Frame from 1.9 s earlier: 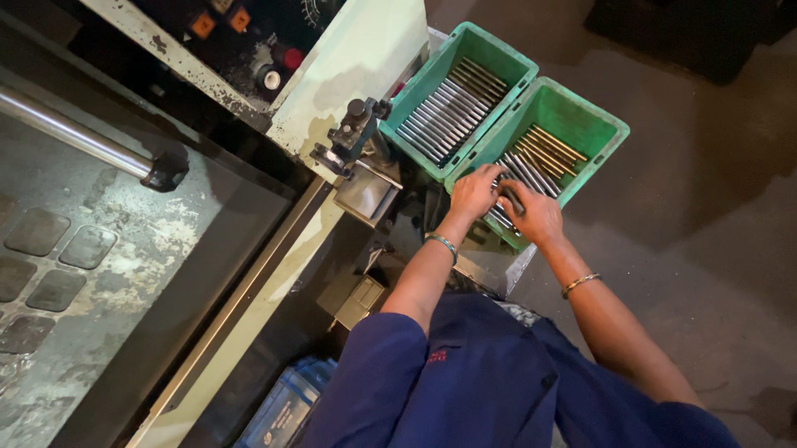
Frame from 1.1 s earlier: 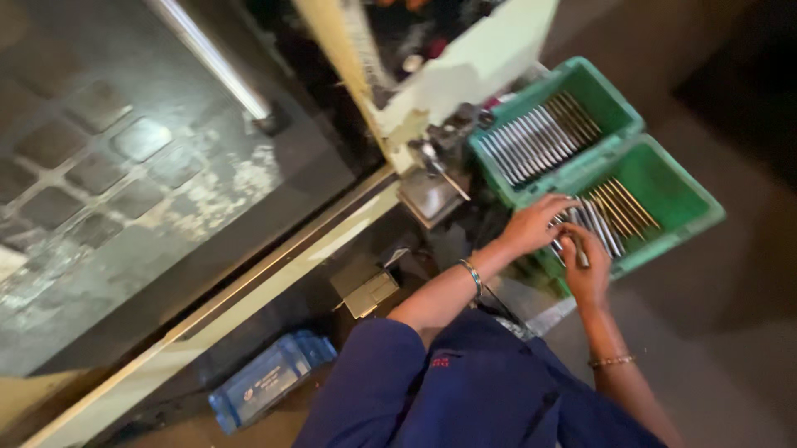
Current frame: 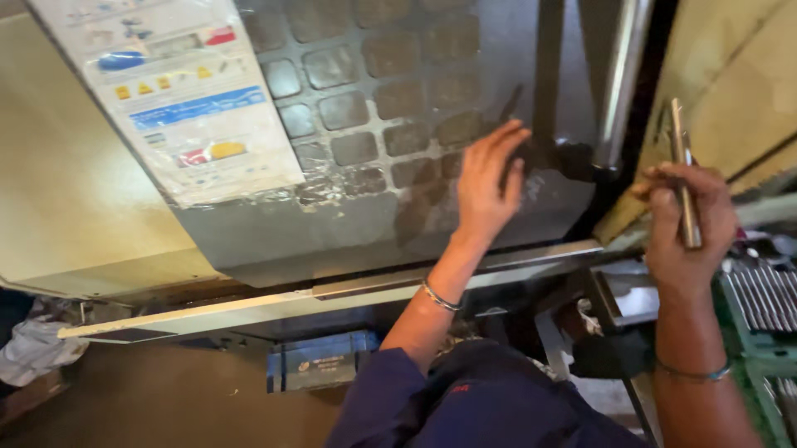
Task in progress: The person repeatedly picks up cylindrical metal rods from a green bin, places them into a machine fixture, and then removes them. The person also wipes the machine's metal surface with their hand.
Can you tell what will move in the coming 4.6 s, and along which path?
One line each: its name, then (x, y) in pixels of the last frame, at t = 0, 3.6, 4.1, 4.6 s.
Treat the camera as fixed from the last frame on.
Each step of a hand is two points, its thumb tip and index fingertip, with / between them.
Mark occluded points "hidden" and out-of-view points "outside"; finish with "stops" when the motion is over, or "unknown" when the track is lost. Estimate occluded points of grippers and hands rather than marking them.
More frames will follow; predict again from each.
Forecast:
left hand: (518, 161)/(522, 131) (451, 177)/(464, 144) stops

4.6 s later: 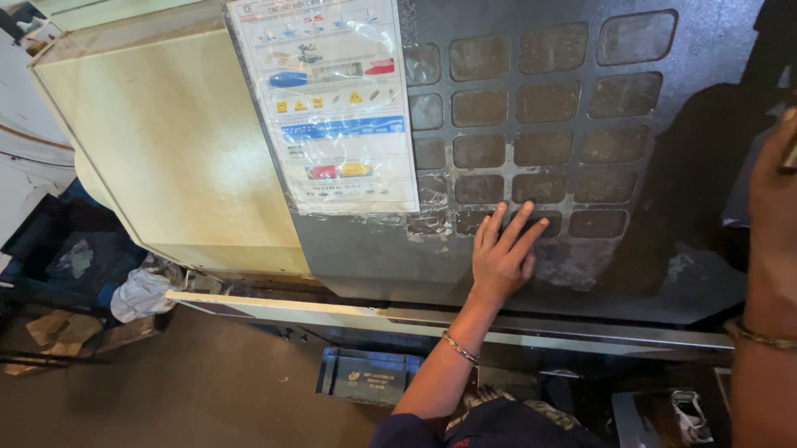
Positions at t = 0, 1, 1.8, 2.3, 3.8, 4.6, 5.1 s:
dull steel rod: hidden (787, 142) (795, 98) (792, 103) (791, 111) outside outside
left hand: (526, 248)/(543, 222) (530, 243)/(539, 216) (542, 230)/(537, 195) (553, 223)/(547, 186) (552, 210)/(510, 176) (551, 213)/(524, 179) (551, 212)/(535, 180)

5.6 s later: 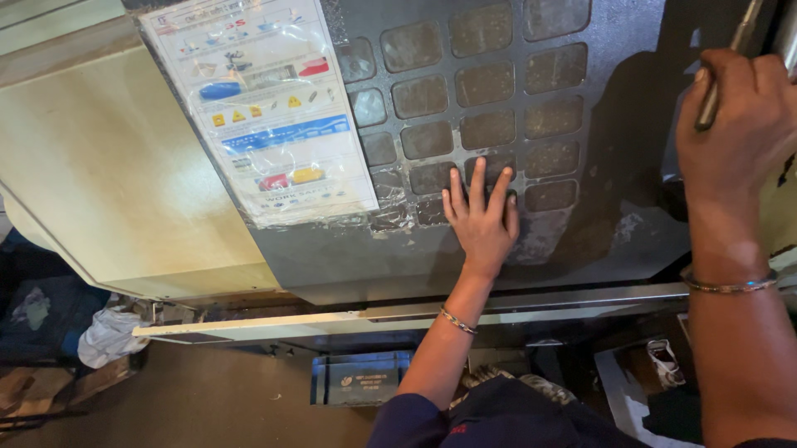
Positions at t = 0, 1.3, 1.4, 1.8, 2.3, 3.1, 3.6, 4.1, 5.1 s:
dull steel rod: (729, 62) (732, 59) (730, 61) (716, 64) (715, 69) (674, 61) (663, 70) (668, 76) (496, 101)
gray sliding machine door with grid window: (426, 139) (426, 139) (426, 139) (426, 139) (426, 139) (426, 139) (426, 139) (411, 132) (305, 128)
left hand: (510, 196)/(508, 170) (516, 195)/(512, 165) (516, 197)/(513, 166) (505, 194)/(504, 165) (503, 199)/(498, 169) (538, 179)/(507, 148) (628, 196)/(631, 175) (632, 187)/(647, 167) (490, 205)/(483, 184)
right hand: (714, 99)/(711, 83) (717, 103)/(714, 85) (715, 101)/(713, 85) (703, 92)/(703, 77) (700, 96)/(700, 73) (662, 87)/(661, 68) (646, 89)/(649, 67) (659, 103)/(654, 82) (496, 134)/(482, 112)

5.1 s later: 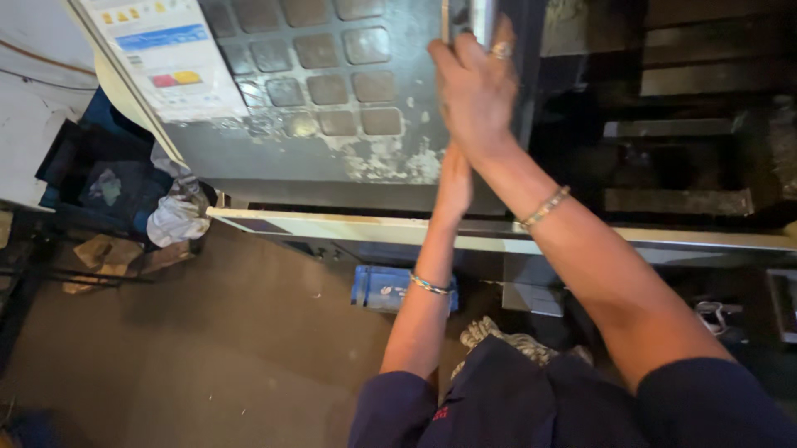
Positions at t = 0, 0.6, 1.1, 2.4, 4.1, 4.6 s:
dull steel rod: (446, 31) (416, 47) (621, 93) (610, 82) hidden (579, 68)
gray sliding machine door with grid window: (271, 56) (257, 54) (276, 55) (294, 91) stops
left hand: (465, 146)/(466, 125) (437, 139)/(434, 117) (495, 75)/(455, 34) (558, 116)/(567, 84) (533, 128)/(538, 93) (540, 106)/(527, 83)
right hand: (447, 67)/(430, 43) (416, 75)/(407, 54) (618, 97)/(611, 85) (663, 68)/(636, 68) (593, 70)/(567, 88) (607, 59)/(571, 59)

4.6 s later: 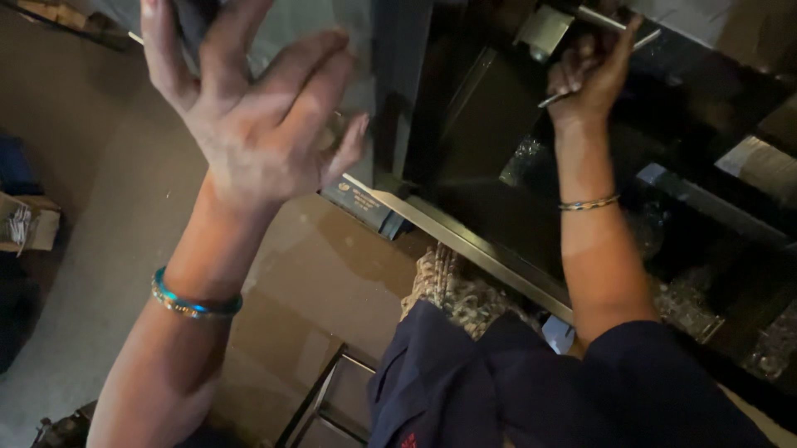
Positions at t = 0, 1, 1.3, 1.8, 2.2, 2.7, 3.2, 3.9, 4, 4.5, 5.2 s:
dull steel rod: (603, 21) (603, 23) (598, 21) (561, 65) (513, 123) (513, 123) hidden hidden hidden hidden hidden
shiny machined steel rod: (600, 68) (595, 70) (628, 51) (573, 89) (386, 79) (247, 79) (233, 55) (304, 14) (297, 6) (261, 180) (435, 420)
gray sliding machine door with grid window: (299, 25) (299, 25) (299, 25) (299, 25) (299, 25) outside outside outside outside outside outside
left hand: (334, 118)/(328, 69) (351, 106)/(344, 62) (342, 112)/(338, 71) (318, 136)/(293, 70) (322, 160)/(304, 115) (321, 159)/(325, 145) (297, 154)/(300, 153) (328, 176)/(336, 161) (329, 177)/(338, 158) (324, 166)/(342, 134) (289, 204)/(281, 124)
right hand: (642, 26)/outside (641, 29)/(591, 22) (627, 22)/(608, 45) (590, 35)/(576, 21) outside (150, 14)/outside outside outside outside (250, 176)/(270, 140) (448, 399)/outside

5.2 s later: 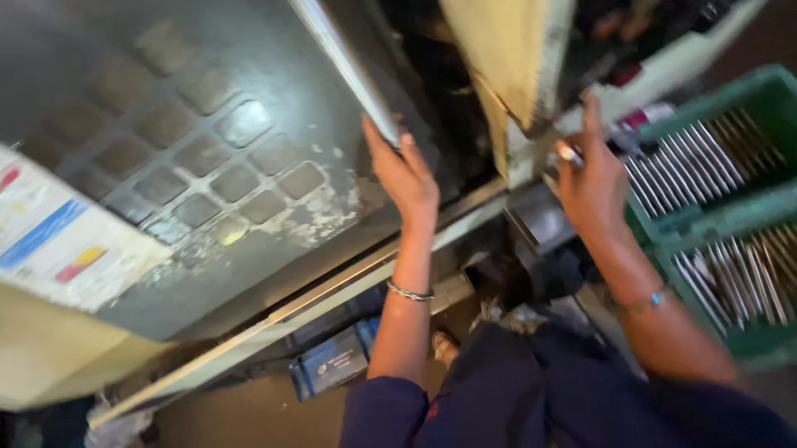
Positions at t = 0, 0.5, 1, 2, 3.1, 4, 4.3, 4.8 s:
shiny machined steel rod: (569, 153) (605, 164) (594, 162) (632, 219) (686, 187) (651, 202) (630, 204) (636, 208)
left hand: (404, 133)/(365, 113) (441, 129)/(399, 103) (476, 156)/(469, 123) (621, 227)/(625, 216) (650, 216)/(661, 198) (611, 200)/(618, 186) (624, 207)/(634, 190) (640, 209)/(646, 196)
right hand: (561, 149)/(597, 93) (588, 156)/(632, 103) (573, 154)/(607, 108) (639, 225)/(648, 208) (684, 201)/(704, 189) (638, 209)/(654, 201) (628, 220)/(639, 205) (630, 227)/(640, 205)

